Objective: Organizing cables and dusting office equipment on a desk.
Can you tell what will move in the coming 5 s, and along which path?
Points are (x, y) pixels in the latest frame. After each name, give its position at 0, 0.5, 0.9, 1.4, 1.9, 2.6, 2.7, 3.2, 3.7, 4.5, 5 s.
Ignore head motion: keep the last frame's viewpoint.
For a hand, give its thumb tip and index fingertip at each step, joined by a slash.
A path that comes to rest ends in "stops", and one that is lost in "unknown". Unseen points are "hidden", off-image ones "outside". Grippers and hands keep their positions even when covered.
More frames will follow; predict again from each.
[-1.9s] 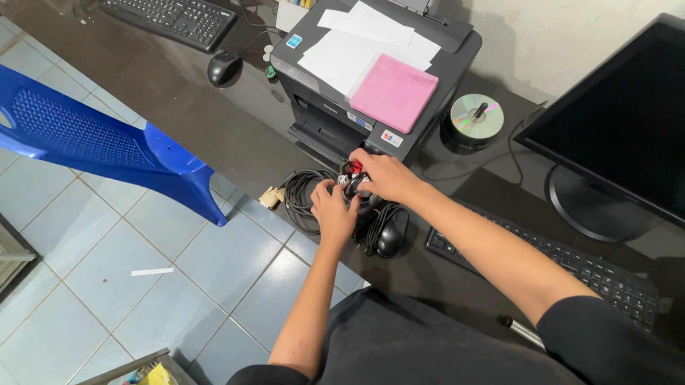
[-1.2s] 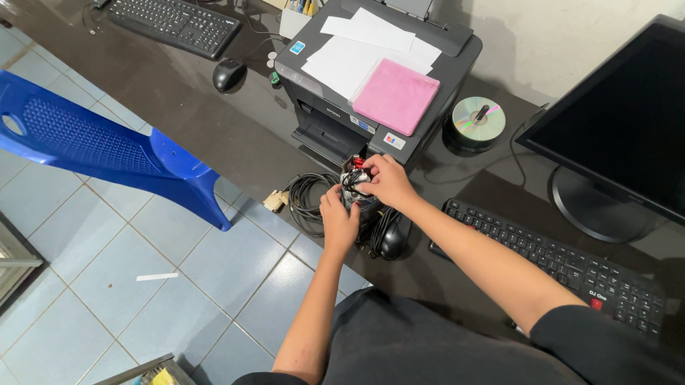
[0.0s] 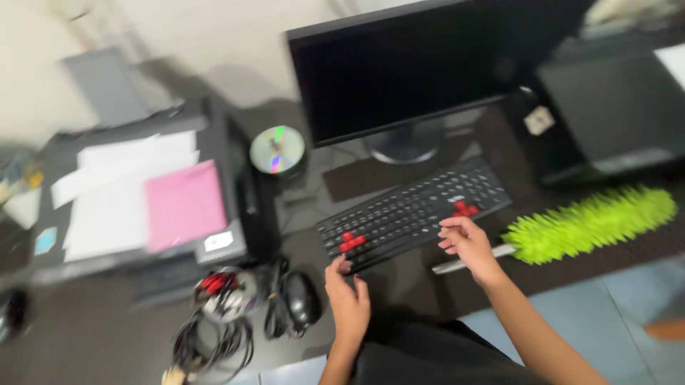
green microfiber duster: (567, 231) (567, 231) (573, 238) (597, 250) outside outside outside outside outside outside outside
small stack of white photo paper: (673, 64) (673, 64) (673, 64) (673, 64) (673, 64) (673, 64) (673, 64) outside outside (562, 162) (524, 181)
left hand: (357, 277)/(341, 258) (432, 253)/(436, 242) (517, 270)/(516, 247) (562, 295)/(552, 287) (640, 305)/(641, 287) (648, 275)/(657, 272) outside outside outside outside/(676, 188) unknown
right hand: (446, 231)/(443, 224) (504, 251)/(498, 247) (571, 270)/(564, 269) (619, 295)/(608, 295) (657, 299)/(631, 282) outside outside outside outside outside outside

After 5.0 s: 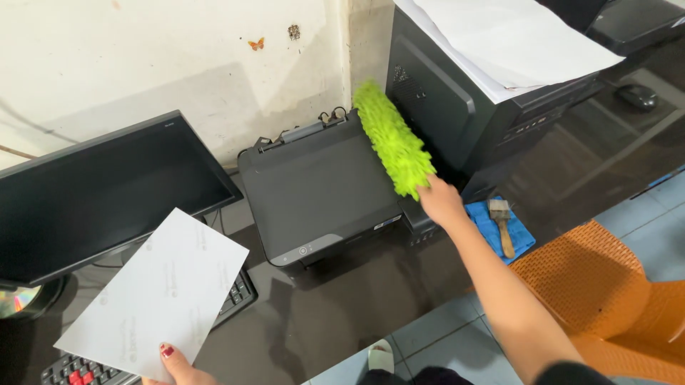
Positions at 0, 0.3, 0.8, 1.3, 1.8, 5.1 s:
green microfiber duster: (396, 144) (410, 176) (389, 127) (393, 217) (399, 130) (294, 243)
small stack of white photo paper: (214, 279) (199, 294) (173, 318) (170, 287) (155, 304) (59, 351)
right hand: (418, 186)/(424, 174) (448, 228)/(452, 216) (409, 161)/(409, 163) (449, 275)/(456, 230) (424, 170)/(426, 138) (331, 304)/(327, 289)

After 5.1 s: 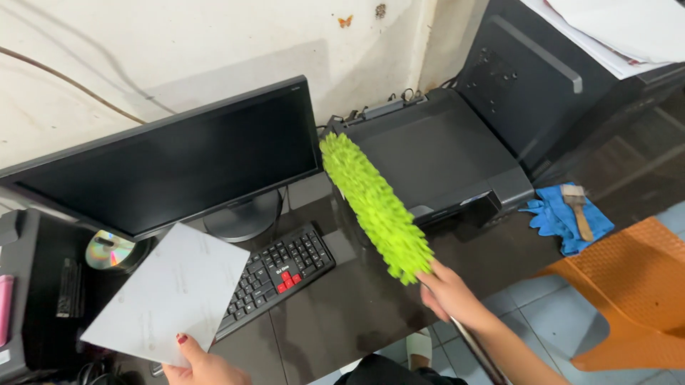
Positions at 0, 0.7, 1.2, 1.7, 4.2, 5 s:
green microfiber duster: (380, 214) (456, 168) (496, 134) (393, 160) (438, 134) (440, 128)
small stack of white photo paper: (171, 296) (216, 266) (216, 268) (218, 268) (270, 274) (254, 285)
left hand: (181, 364)/(173, 355) (236, 310)/(231, 305) (244, 313)/(239, 309) (249, 305)/(244, 300) (281, 324)/(283, 283) (375, 125)/(379, 112)
right hand: (420, 274)/(411, 260) (485, 233)/(493, 202) (504, 191)/(516, 164) (420, 214)/(420, 181) (464, 169)/(460, 164) (460, 182)/(478, 157)

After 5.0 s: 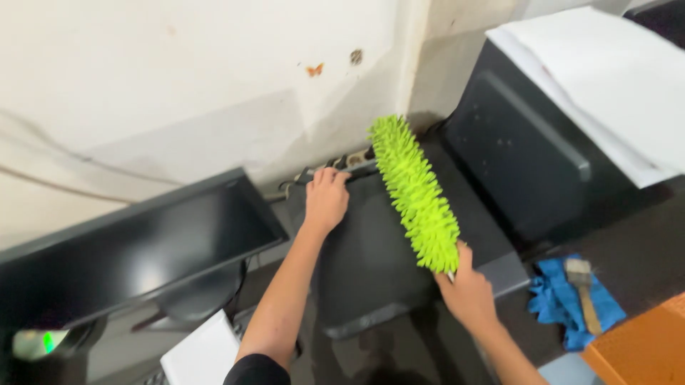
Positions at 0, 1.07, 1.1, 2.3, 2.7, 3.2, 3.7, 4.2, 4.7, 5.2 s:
green microfiber duster: (417, 200) (443, 196) (443, 195) (386, 213) (403, 220) (393, 218) (444, 181) (442, 185) (433, 108) (353, 216)
gray printer paper support flap: (359, 169) (365, 152) (363, 151) (349, 145) stops
left hand: (344, 191)/(349, 177) (341, 137)/(337, 135) (340, 136)/(337, 134) (319, 196)/(305, 179) (305, 189)/(294, 177) (302, 189)/(293, 181) (301, 189)/(292, 183) (299, 188)/(291, 182) (293, 191)/(278, 181) (290, 189)/(279, 181)
right hand: (439, 270)/(460, 239) (456, 269)/(466, 266) (456, 269)/(466, 265) (429, 282)/(427, 243) (457, 282)/(451, 240) (463, 259)/(440, 218) (490, 220)/(470, 181) (484, 224)/(460, 186) (457, 190)/(468, 153) (390, 247)/(392, 224)

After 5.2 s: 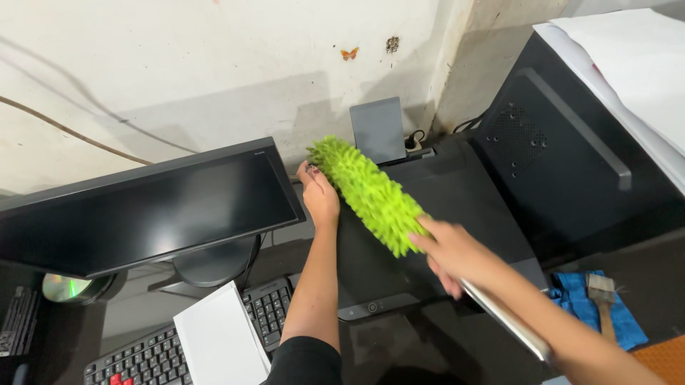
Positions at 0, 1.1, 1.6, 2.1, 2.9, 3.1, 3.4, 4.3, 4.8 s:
green microfiber duster: (375, 201) (462, 163) (476, 188) (470, 186) (496, 188) (480, 193) (484, 225) (339, 352) (431, 300)
gray printer paper support flap: (378, 129) (384, 136) (386, 150) (386, 158) (378, 157) stops
left hand: (315, 169)/(304, 161) (371, 139)/(361, 132) (373, 164)/(361, 157) (365, 152)/(366, 151) (299, 309)/(269, 289) (291, 349)/(262, 328) outside/(254, 365) outside outside
right hand: (409, 236)/(413, 214) (481, 240)/(482, 225) (487, 255)/(485, 249) (480, 255)/(480, 241) (492, 251)/(511, 226) (488, 251)/(504, 221) (496, 290)/(511, 261) outside (433, 383)/(454, 345)

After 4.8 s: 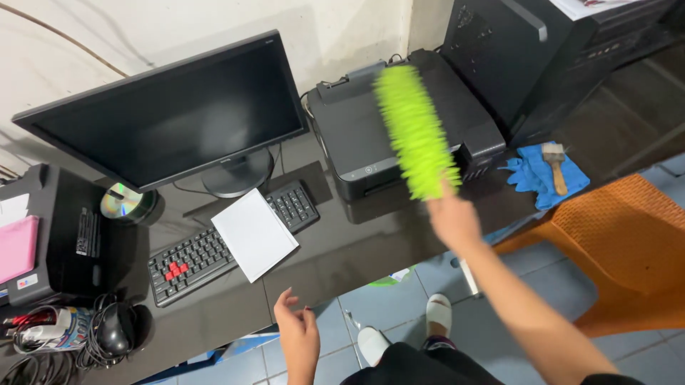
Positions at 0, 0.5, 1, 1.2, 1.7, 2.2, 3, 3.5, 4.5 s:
green microfiber duster: (417, 137) (426, 131) (520, 106) (518, 107) (517, 112) (523, 109) (493, 215) (469, 219) (455, 226)
black printer output tray: (387, 188) (387, 188) (387, 188) (441, 161) (434, 167) (443, 185) (431, 215) (413, 224) (413, 224)
left hand: (306, 310)/(288, 292) (367, 277)/(360, 262) (414, 179)/(414, 180) (404, 174)/(403, 179) (405, 184)/(403, 191) (425, 211)/(423, 215) (438, 240)/(434, 246) (430, 270)/(430, 269) (392, 372)/(392, 370)
right hand: (427, 202)/(441, 172) (460, 195)/(466, 162) (541, 163)/(553, 135) (541, 164)/(553, 138) (543, 167)/(554, 144) (545, 168)/(556, 142) (567, 252)/(550, 224) (516, 263)/(506, 234) (505, 273)/(497, 242)

